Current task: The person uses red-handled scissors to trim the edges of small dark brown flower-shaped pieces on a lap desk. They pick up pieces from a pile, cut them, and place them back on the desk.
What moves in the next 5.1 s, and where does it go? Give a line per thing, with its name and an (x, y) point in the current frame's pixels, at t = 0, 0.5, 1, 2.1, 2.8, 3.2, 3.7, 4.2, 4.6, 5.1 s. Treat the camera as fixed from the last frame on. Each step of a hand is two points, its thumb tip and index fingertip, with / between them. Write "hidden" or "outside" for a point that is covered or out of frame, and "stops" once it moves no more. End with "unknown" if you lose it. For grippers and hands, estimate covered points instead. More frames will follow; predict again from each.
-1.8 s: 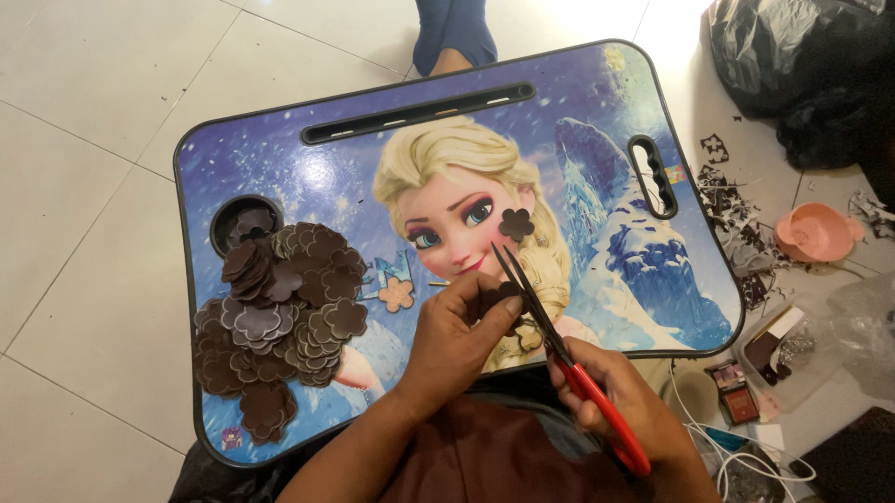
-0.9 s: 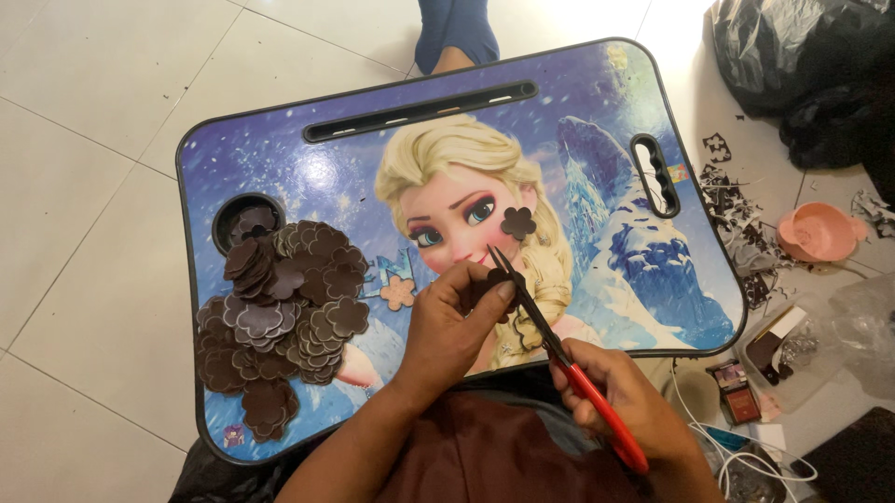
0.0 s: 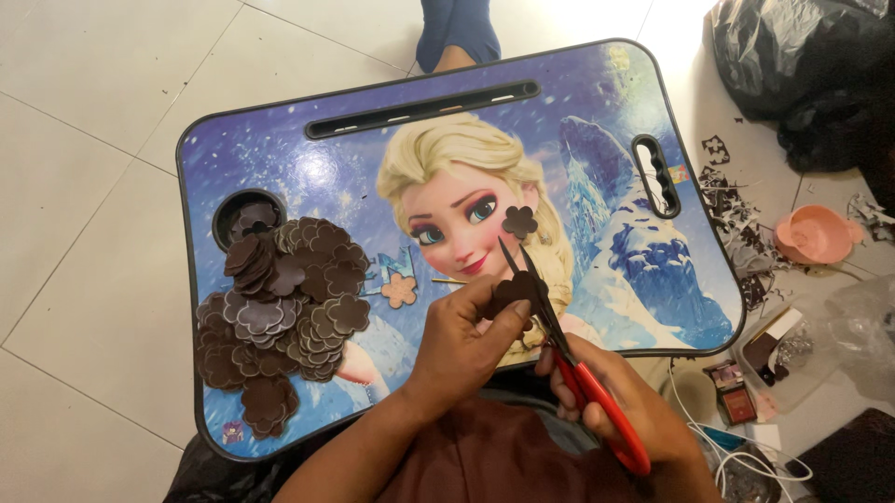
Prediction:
dark brown flower-shaped piece: (517, 293) (522, 297) (522, 298) (534, 306) (542, 309) (540, 309) (540, 307) (543, 315) (542, 320) (539, 323)
left hand: (524, 306)/(524, 306) (525, 311)/(527, 308) (523, 309)/(527, 309) (540, 319)/(542, 316) (539, 318)/(534, 315) (541, 322)/(537, 315) (541, 321)/(537, 316) (540, 315)/(539, 314) (536, 318)/(534, 316) (532, 316)/(529, 316)
right hand: (595, 412)/(542, 373) (593, 415)/(542, 375) (593, 411)/(552, 382) (608, 408)/(550, 376) (615, 407)/(555, 373) (607, 404)/(554, 373) (601, 407)/(559, 378) (605, 410)/(543, 369) (604, 403)/(549, 377) (601, 409)/(558, 383)

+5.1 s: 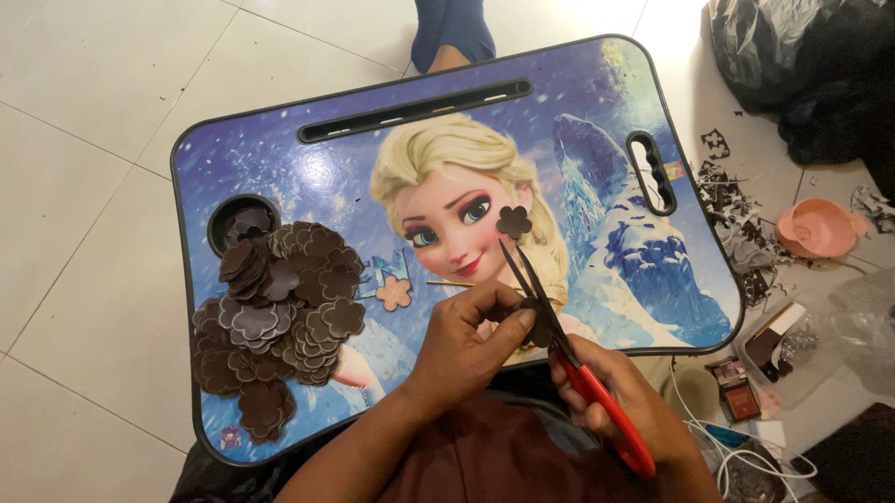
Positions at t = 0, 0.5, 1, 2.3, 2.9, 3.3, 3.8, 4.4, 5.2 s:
red-handled scissors: (565, 352) (563, 351) (565, 352) (561, 353) (561, 355) (560, 355) (559, 355) (603, 322) (619, 295)
dark brown flower-shaped piece: (536, 323) (529, 322) (531, 321) (523, 323) (512, 316) (510, 315) (506, 314) (493, 294) (504, 258)
left hand: (529, 316)/(526, 316) (522, 311)/(525, 312) (528, 310)/(527, 316) (516, 311)/(518, 314) (513, 306)/(513, 309) (513, 304)/(511, 305) (509, 301)/(509, 302) (488, 270)/(502, 279) (497, 264)/(505, 244)
right hand: (598, 409)/(556, 382) (595, 407)/(557, 383) (595, 411)/(547, 373) (592, 412)/(560, 387) (590, 414)/(563, 391) (585, 419)/(564, 390) (577, 417)/(569, 392) (627, 352)/(585, 349) (670, 303)/(596, 334)

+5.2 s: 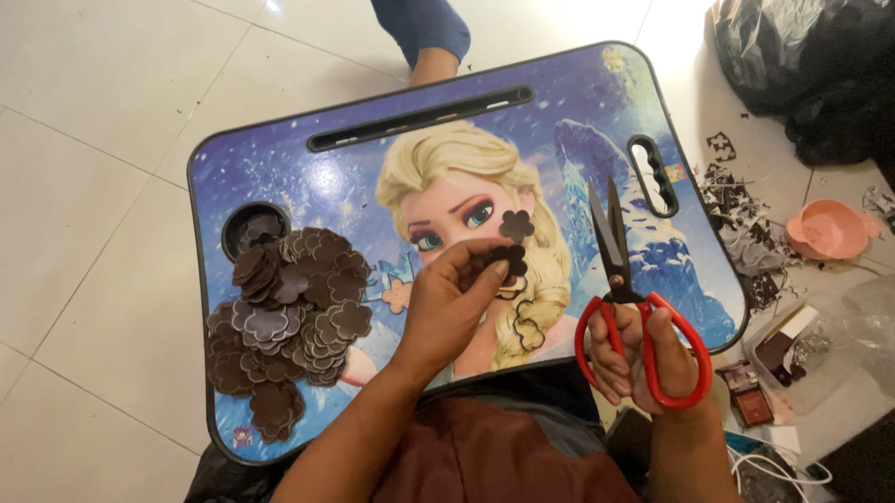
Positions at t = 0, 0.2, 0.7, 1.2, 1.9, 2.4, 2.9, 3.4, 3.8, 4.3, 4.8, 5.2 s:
red-handled scissors: (624, 298) (618, 301) (646, 260) (663, 213) (575, 224) (564, 237) (573, 233) (605, 240) (637, 223) (646, 213) stops
dark brown flower-shaped piece: (508, 261) (511, 220) (485, 220) stops
left hand: (502, 267)/(510, 248) (505, 228)/(494, 199) (517, 348)/(513, 302) (398, 304)/(385, 277) (318, 299)/(300, 283) (296, 282)/(276, 260) (300, 288)/(291, 260) (358, 304)/(354, 290) (276, 245)/(269, 233) (337, 263)/(307, 228) (378, 282)/(346, 239) (318, 232)/(318, 205)
right hand: (674, 305)/(602, 337) (660, 313)/(595, 338) (641, 287)/(608, 281) (671, 219)/(623, 241) (556, 253)/(599, 221) (549, 261)/(590, 241) (552, 264)/(595, 246) (593, 265)/(628, 248) (632, 247)/(662, 245) (644, 231)/(677, 232) stops

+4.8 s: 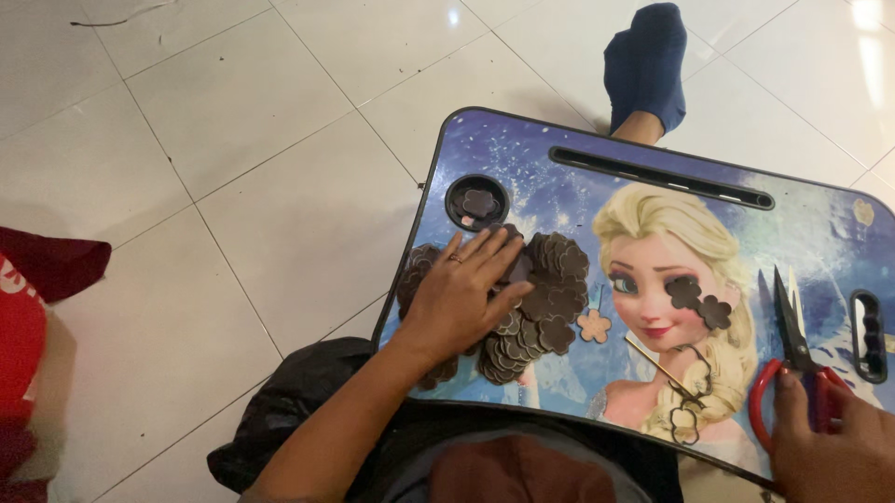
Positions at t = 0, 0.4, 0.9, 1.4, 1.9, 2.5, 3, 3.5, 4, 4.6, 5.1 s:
red-handled scissors: (800, 363) (797, 362) (797, 364) (798, 363) (797, 363) (788, 367) (775, 371) (799, 379) (738, 412) (621, 406) (663, 422)
dark brown flower-shaped piece: hidden hidden hidden hidden hidden hidden hidden hidden (549, 254) (548, 314) (624, 351)
left hand: (528, 290)/(517, 239) (481, 220)/(494, 198) (477, 185)/(483, 173) (465, 211)/(474, 187) (478, 202)/(478, 175) (461, 198)/(459, 178) (530, 326)/(537, 293) (546, 317)/(550, 279) (541, 273)/(537, 259) (543, 323)/(544, 284) (626, 356)/(630, 309)
right hand: (790, 383)/(822, 398) (785, 377)/(822, 392) (785, 382)/(821, 397) (787, 382)/(825, 399) (786, 387)/(826, 401) (761, 403)/(822, 408) (760, 413)/(813, 421) (774, 418)/(828, 418) (725, 480)/(694, 373) (660, 491)/(568, 401) (681, 502)/(624, 414)

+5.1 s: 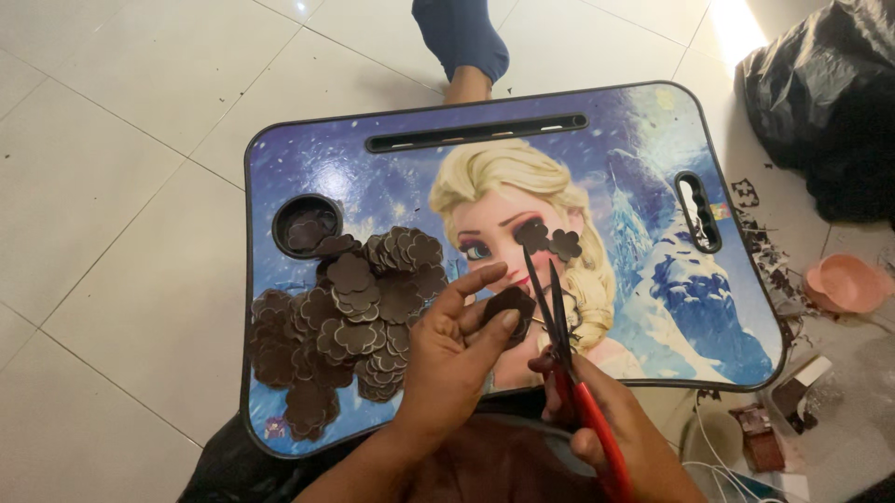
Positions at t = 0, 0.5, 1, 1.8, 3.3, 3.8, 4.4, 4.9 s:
red-handled scissors: (564, 363) (560, 363) (554, 361) (557, 366) (563, 376) (563, 378) (559, 382) (558, 384)
dark brown flower-shaped piece: (509, 313) (524, 312) (524, 313) (522, 317) (524, 331) (522, 334) (513, 331) (511, 329)
left hand: (510, 318)/(503, 270) (526, 323)/(520, 283) (525, 324)/(513, 281) (522, 326)/(513, 284) (530, 345)/(514, 291) (531, 349)/(517, 292) (513, 344)/(500, 292) (502, 335)/(487, 283)
right hand: (585, 439)/(539, 365) (572, 429)/(532, 362) (561, 430)/(527, 362) (571, 439)/(538, 391) (594, 455)/(540, 379) (599, 449)/(540, 380) (596, 459)/(549, 416) (596, 462)/(558, 425)

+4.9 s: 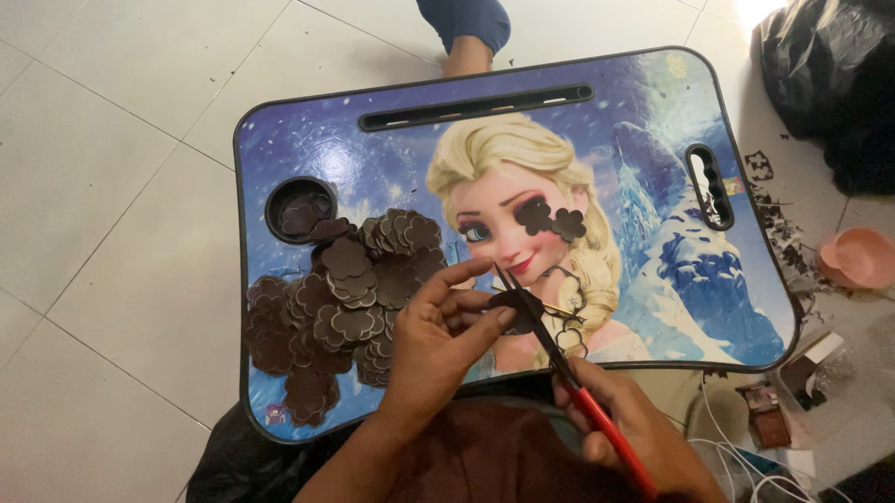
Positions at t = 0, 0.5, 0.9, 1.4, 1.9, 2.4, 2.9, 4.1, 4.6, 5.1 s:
dark brown flower-shaped piece: (513, 312) (515, 309) (521, 313) (531, 323) (540, 330) (543, 331) (542, 331) (536, 341) stops
left hand: (504, 318)/(488, 265) (503, 310)/(485, 260) (515, 323)/(492, 263) (536, 341)/(519, 287) (531, 333)/(518, 286) (534, 338)/(521, 290) (533, 327)/(519, 283) (525, 333)/(514, 287) (518, 329)/(509, 289) (526, 333)/(511, 283)
right hand: (599, 445)/(562, 406) (598, 449)/(562, 407) (608, 438)/(546, 399) (618, 438)/(543, 391) (622, 435)/(545, 372) (612, 434)/(553, 392) (607, 442)/(555, 395) (605, 443)/(559, 400) (601, 447)/(562, 403) (603, 448)/(553, 388)

